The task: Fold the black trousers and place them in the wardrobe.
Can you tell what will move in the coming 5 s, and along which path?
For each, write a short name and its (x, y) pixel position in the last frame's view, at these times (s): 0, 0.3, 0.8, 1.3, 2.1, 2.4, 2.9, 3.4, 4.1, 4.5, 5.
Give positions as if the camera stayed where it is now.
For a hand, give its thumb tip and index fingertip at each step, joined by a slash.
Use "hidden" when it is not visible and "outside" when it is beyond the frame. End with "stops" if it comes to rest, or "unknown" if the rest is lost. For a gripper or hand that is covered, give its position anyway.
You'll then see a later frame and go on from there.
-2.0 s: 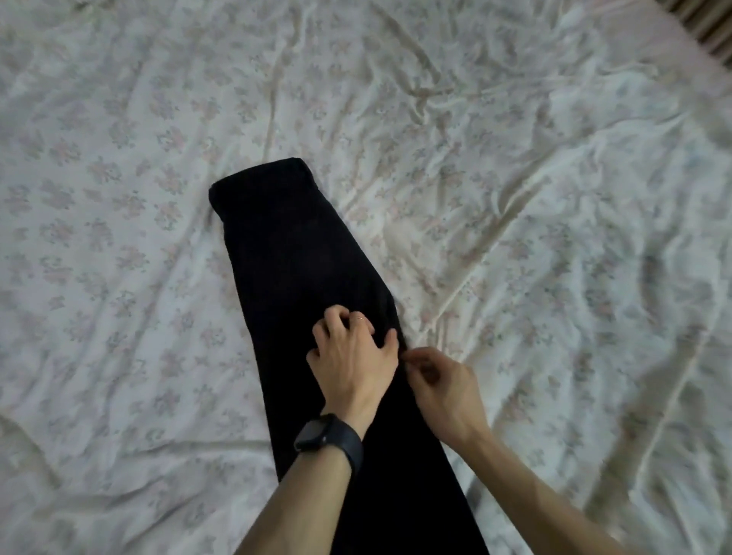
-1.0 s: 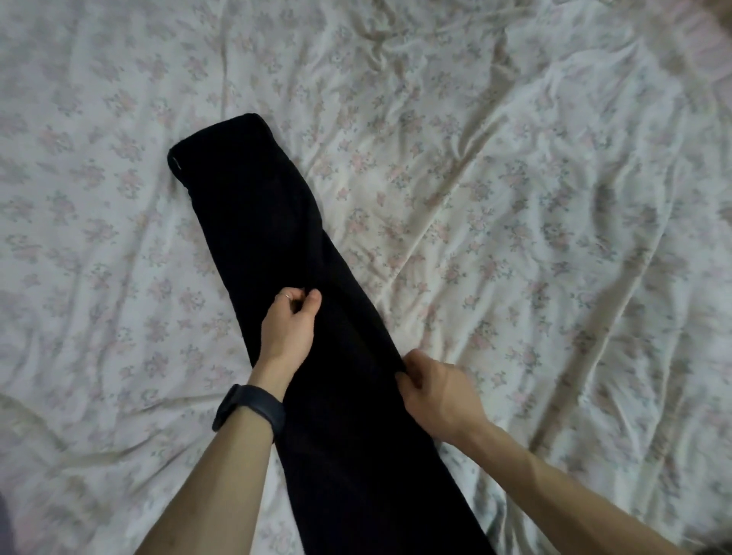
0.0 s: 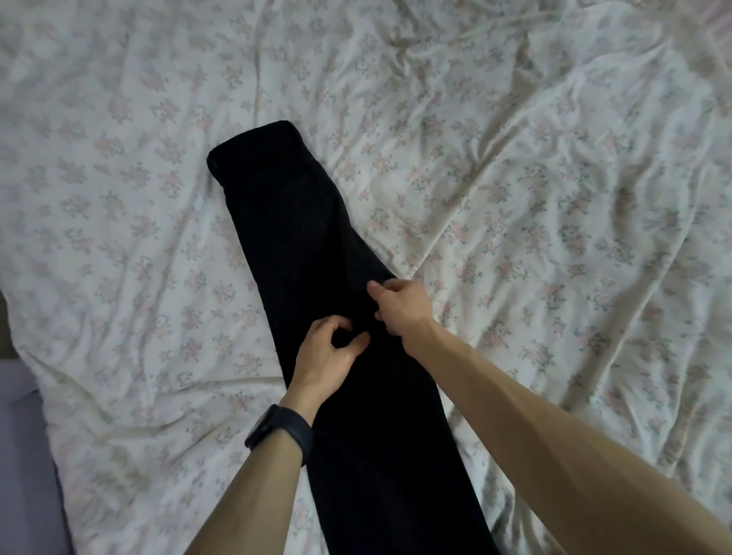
black trousers: (366, 389) (386, 382) (372, 383) (378, 436) (398, 486) (402, 499) (410, 552) outside outside hidden outside
left hand: (367, 329)/(357, 325) (389, 324)/(364, 293) (359, 451)/(330, 421) outside outside outside outside outside outside unknown
right hand: (370, 279)/(371, 297) (420, 254)/(417, 267) (433, 412)/(451, 436) outside outside outside outside outside outside unknown

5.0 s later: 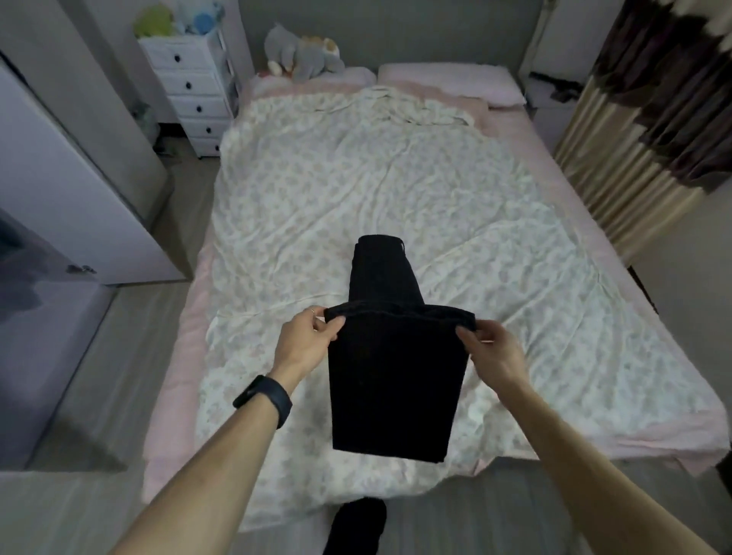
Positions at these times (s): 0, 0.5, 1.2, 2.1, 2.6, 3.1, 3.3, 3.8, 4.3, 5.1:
black trousers: (395, 355) (386, 264) (388, 310) (393, 222) (395, 256) (397, 240) (350, 201) outside outside outside
left hand: (343, 318)/(337, 319) (353, 229)/(344, 235) (355, 357)/(347, 369) (369, 211)/(356, 213) (396, 245)/(381, 246) (364, 258)/(359, 253) (309, 240)/(302, 234) outside outside outside
right hand: (459, 330)/(464, 331) (422, 231)/(427, 238) (420, 376)/(435, 388) (418, 215)/(427, 222) (401, 278)/(410, 294) (426, 251)/(438, 243) (378, 211)/(388, 196) (24, 109)/(36, 71) outside outside

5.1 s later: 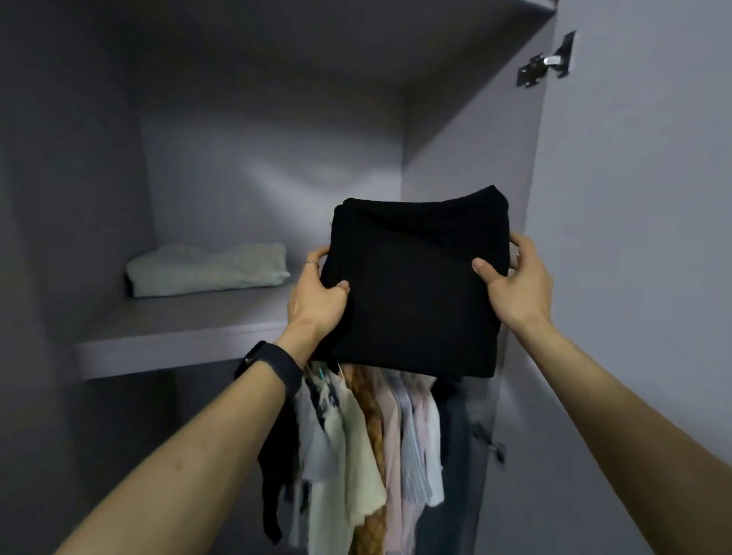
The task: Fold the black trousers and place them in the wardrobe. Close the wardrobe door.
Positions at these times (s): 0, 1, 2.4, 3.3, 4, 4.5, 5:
black trousers: (414, 286) (239, 242) (419, 286) (419, 286) (419, 286) hidden hidden
plain white wardrobe door: (629, 275) hidden outside outside outside outside (529, 277)
wardrobe door with black handle: (29, 378) (29, 378) (29, 378) (29, 378) outside (189, 425) (179, 315)
left hand: (341, 281)/(333, 247) (235, 243)/(227, 238) (625, 478)/(597, 392) outside outside (362, 404)/(342, 405) (340, 356)/(330, 354)
right hand: (476, 259)/(500, 232) (253, 250)/(256, 244) (639, 392)/(647, 343) (241, 524)/(219, 451) outside (360, 458)/(350, 418) (373, 376)/(376, 322)

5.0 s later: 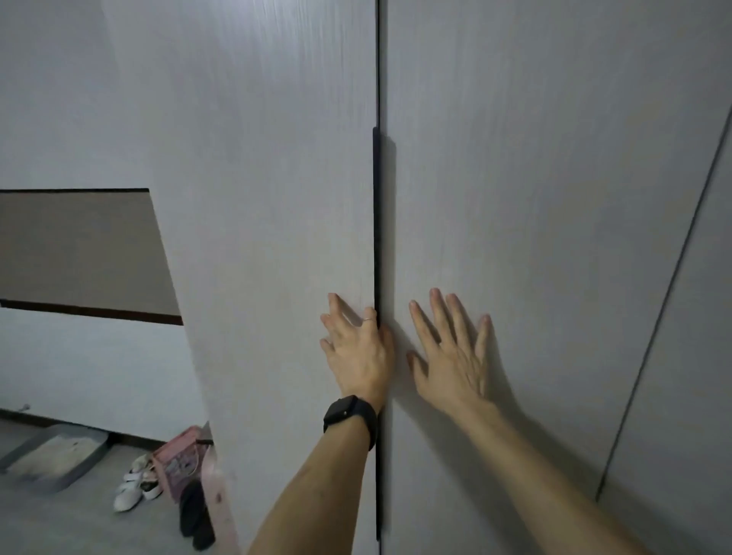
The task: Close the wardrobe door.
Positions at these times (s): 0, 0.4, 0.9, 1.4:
plain white wardrobe door: (532, 269) (526, 276) (519, 242) (517, 207)
wardrobe door with black handle: (274, 269) (275, 271) (269, 231) (258, 199)
left hand: (376, 328)/(369, 324) (383, 331)/(369, 308) (350, 250)/(343, 213) (349, 221)/(341, 183)
right hand: (413, 357)/(421, 301) (414, 352)/(425, 302) (428, 281)/(438, 239) (424, 207)/(440, 160)

